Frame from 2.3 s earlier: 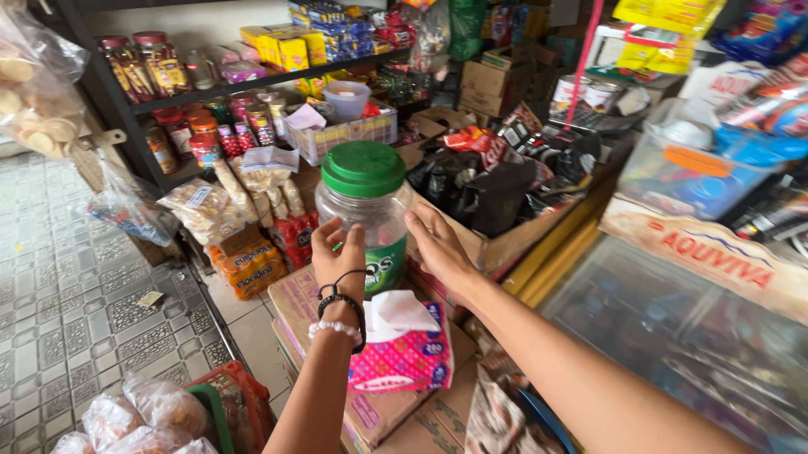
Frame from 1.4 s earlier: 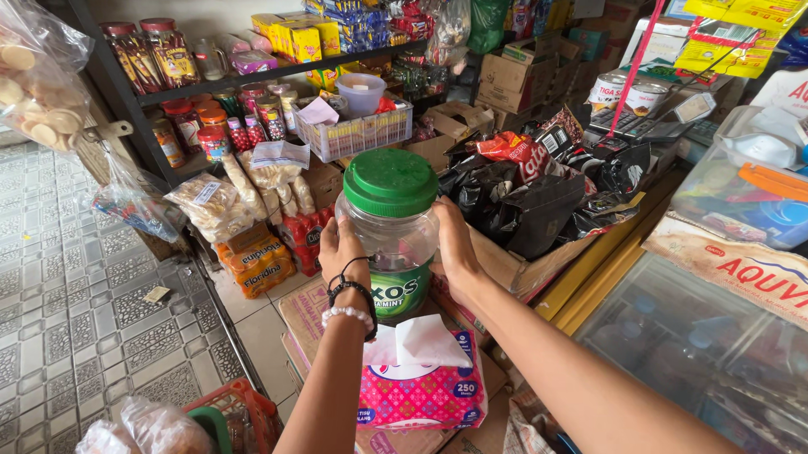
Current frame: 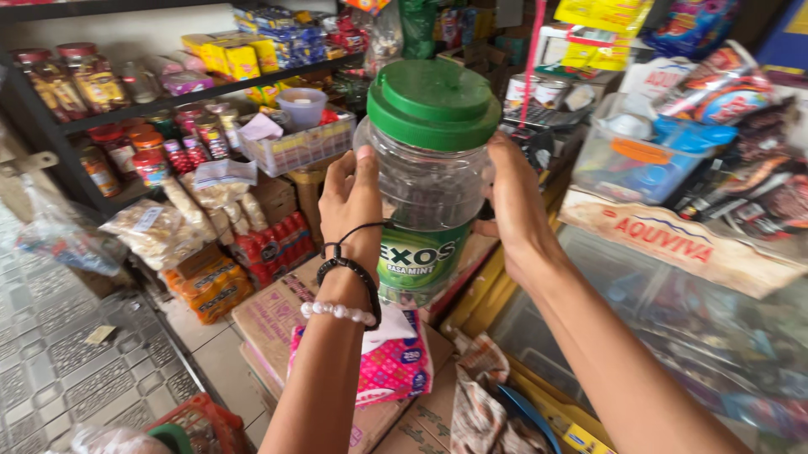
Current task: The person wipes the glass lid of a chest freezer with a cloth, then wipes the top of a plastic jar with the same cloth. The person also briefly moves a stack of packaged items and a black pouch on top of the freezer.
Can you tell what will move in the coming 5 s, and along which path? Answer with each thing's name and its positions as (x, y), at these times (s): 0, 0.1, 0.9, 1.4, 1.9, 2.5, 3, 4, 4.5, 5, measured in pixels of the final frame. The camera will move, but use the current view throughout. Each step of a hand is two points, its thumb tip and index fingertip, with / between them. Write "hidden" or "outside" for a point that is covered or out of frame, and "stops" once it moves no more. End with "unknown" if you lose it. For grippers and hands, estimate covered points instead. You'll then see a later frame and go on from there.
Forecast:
clear plastic jar with green lid: (425, 183) (453, 191) (738, 345) outside outside outside outside outside outside outside
left hand: (365, 152)/(352, 153) (396, 157)/(379, 159) (733, 325)/(624, 279) outside/(698, 346) outside/(697, 349) outside/(775, 328) outside/(783, 315) outside/(804, 316) outside/(801, 314) outside/(801, 312)
right hand: (497, 138)/(488, 138) (532, 148)/(518, 145) outside outside outside outside outside outside outside outside

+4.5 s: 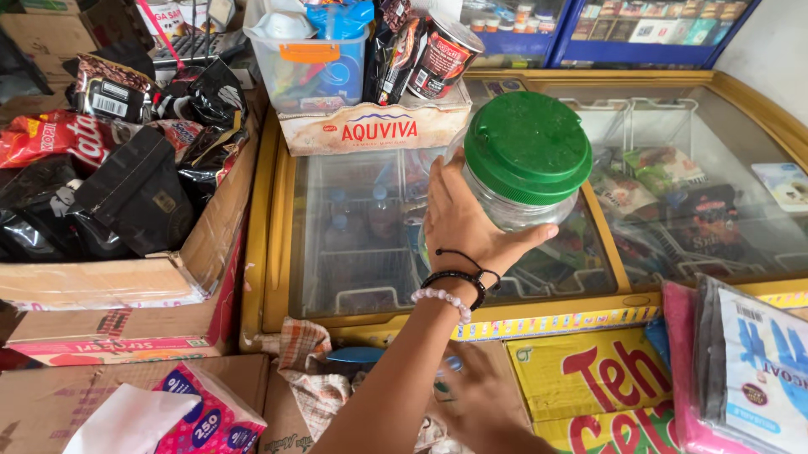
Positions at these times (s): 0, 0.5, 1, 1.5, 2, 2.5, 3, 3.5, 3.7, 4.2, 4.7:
clear plastic jar with green lid: (511, 195) (508, 194) (512, 196) (513, 194) (500, 195) (498, 198) (501, 206) (500, 191) (495, 203) (504, 188) (506, 192)
beige checkered cloth: (316, 376) (316, 376) (503, 383) (581, 368) (624, 135) (515, 137) (512, 124) (507, 109) (516, 135) (577, 198) (538, 141)
blue plastic ladle: (372, 357) (372, 357) (518, 337) (548, 347) (578, 358) stops
left hand: (553, 231)/(460, 150) (553, 230)/(459, 149) (557, 233)/(461, 152) (559, 229)/(465, 150) (547, 232)/(452, 153) (540, 227)/(452, 141) (535, 221)/(478, 128) (549, 222)/(466, 126) (525, 231)/(476, 134) (511, 213)/(466, 122) (549, 218)/(469, 120)
right hand: (427, 395)/(432, 351) (401, 419)/(407, 350) (532, 392)/(551, 344) (621, 353)/(627, 348) (689, 112)/(696, 85) (506, 128)/(510, 94) (461, 134)/(481, 87) (480, 71)/(505, 61) (464, 134)/(488, 106) (576, 203)/(602, 175) (503, 116)/(515, 103)

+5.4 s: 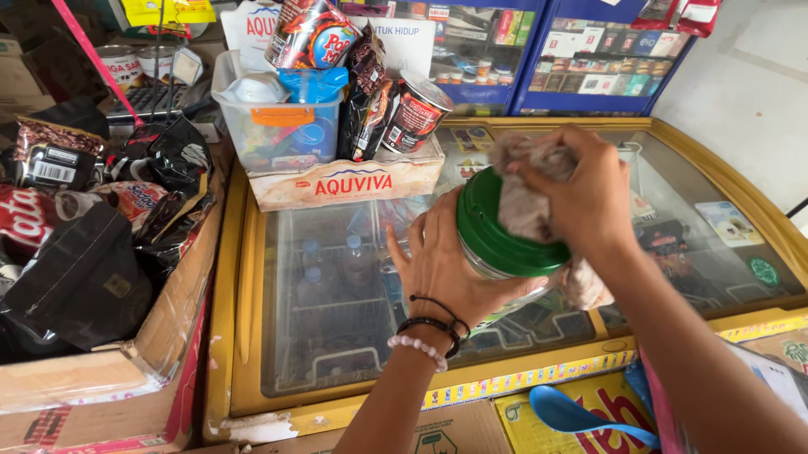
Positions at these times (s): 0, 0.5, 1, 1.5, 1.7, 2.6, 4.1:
clear plastic jar with green lid: (495, 256) (498, 251) (543, 237) (554, 231) (551, 231) (550, 231) (562, 221)
beige checkered cloth: (540, 202) (532, 186) (581, 182) (595, 173) (594, 169) (622, 214) (617, 154)
left hand: (541, 285)/(458, 189) (538, 281)/(460, 187) (592, 267)/(519, 171) (607, 254)/(528, 166) (606, 257)/(529, 165) (590, 252)/(528, 165) (613, 249)/(542, 161)
right hand: (516, 165)/(537, 152) (508, 158)/(531, 138) (556, 159)/(576, 141) (570, 134)/(592, 124) (573, 136)/(601, 129) (604, 232)/(639, 175) (596, 164)/(616, 135)

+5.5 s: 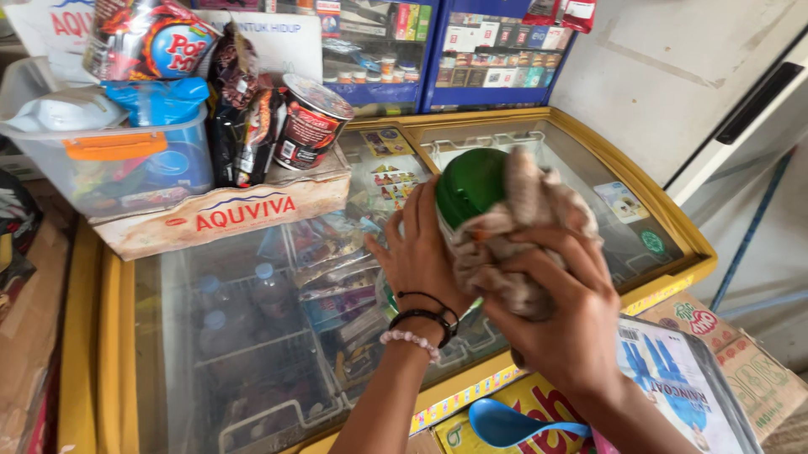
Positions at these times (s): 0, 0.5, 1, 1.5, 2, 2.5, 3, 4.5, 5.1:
clear plastic jar with green lid: (461, 233) (466, 244) (472, 237) (472, 238) (476, 243) (471, 241) (470, 247) stops
beige checkered cloth: (520, 240) (491, 216) (493, 225) (509, 238) (556, 308) (568, 253) (516, 198) (515, 180) (531, 171)
left hand: (475, 260)/(430, 183) (500, 259)/(439, 187) (472, 246)/(444, 187) (482, 252)/(441, 183) (526, 269)/(444, 184) (524, 268)/(442, 186) (520, 270)/(442, 187) (530, 277)/(444, 188) (532, 275)/(444, 186)
right hand: (491, 294)/(507, 268) (472, 225)/(475, 192) (468, 261)/(476, 206) (485, 273)/(495, 225) (566, 251)/(575, 216) (546, 172)/(538, 173) (488, 186)/(491, 160) (456, 161)/(483, 135) (475, 149)/(495, 131)

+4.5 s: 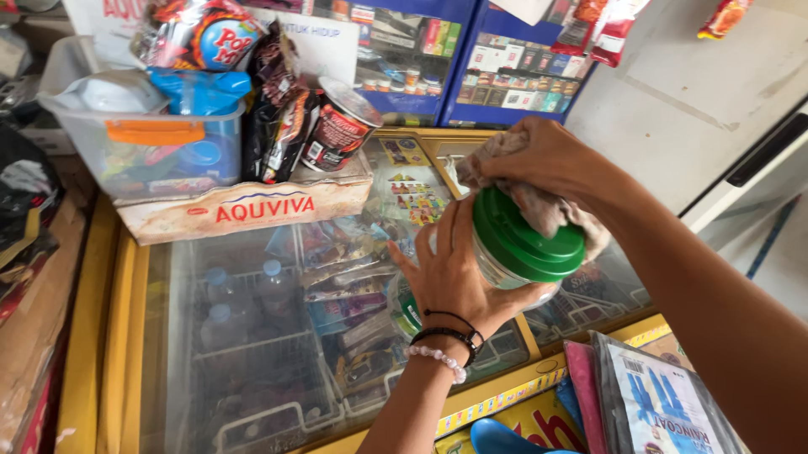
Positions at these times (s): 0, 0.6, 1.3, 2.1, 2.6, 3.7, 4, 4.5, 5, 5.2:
clear plastic jar with green lid: (492, 262) (493, 259) (490, 260) (498, 257) (498, 261) (538, 249) (538, 249) (516, 250) stops
beige checkered cloth: (537, 195) (552, 188) (572, 218) (539, 187) (558, 205) (619, 199) (581, 186) (433, 226) (449, 258) (421, 262)
left hand: (549, 292)/(468, 198) (550, 290)/(469, 196) (549, 292)/(468, 198) (518, 287)/(467, 194) (510, 269)/(473, 181) (619, 192)/(588, 118) (615, 184)/(585, 129) (468, 151)/(465, 148) (474, 163)/(473, 175) (447, 173)/(448, 178)
right hand: (481, 173)/(506, 149) (499, 162)/(518, 145) (573, 204)/(589, 182) (503, 181)/(537, 150) (523, 231)/(574, 204) (654, 185)/(639, 187) (777, 162)/(733, 99) (505, 246)/(555, 177) (514, 246)/(556, 183) (514, 250)/(551, 184)

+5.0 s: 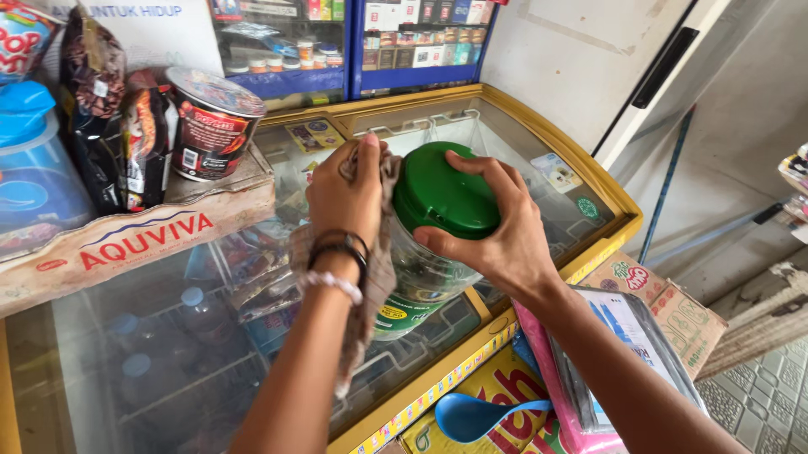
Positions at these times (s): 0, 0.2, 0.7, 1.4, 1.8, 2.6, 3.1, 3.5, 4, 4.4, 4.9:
clear plastic jar with green lid: (427, 243) (421, 243) (427, 244) (436, 238) (420, 234) (424, 220) (430, 227) (429, 221) (422, 222) (417, 228) (416, 231)
beige checkered cloth: (366, 259) (348, 260) (362, 325) (379, 252) (351, 247) (387, 309) (371, 210) (347, 265) (377, 323) (460, 335) (437, 326)
left hand: (368, 148)/(374, 160) (353, 159)/(357, 162) (330, 265)/(310, 268) (381, 156)/(378, 149) (366, 170)/(361, 156) (398, 275)/(335, 267) (376, 135)/(378, 136) (362, 194)/(359, 187) (347, 271)/(310, 272) (448, 324)/(399, 339) (409, 309)/(467, 296)
right hand: (421, 240)/(456, 157) (422, 245)/(449, 160) (425, 242)/(455, 160) (428, 224)/(466, 153) (420, 216)/(459, 154) (428, 207)/(466, 150) (433, 210)/(473, 153) (430, 201)/(473, 148) (427, 203)/(470, 154) (420, 206)/(466, 152) (446, 351)/(485, 294)

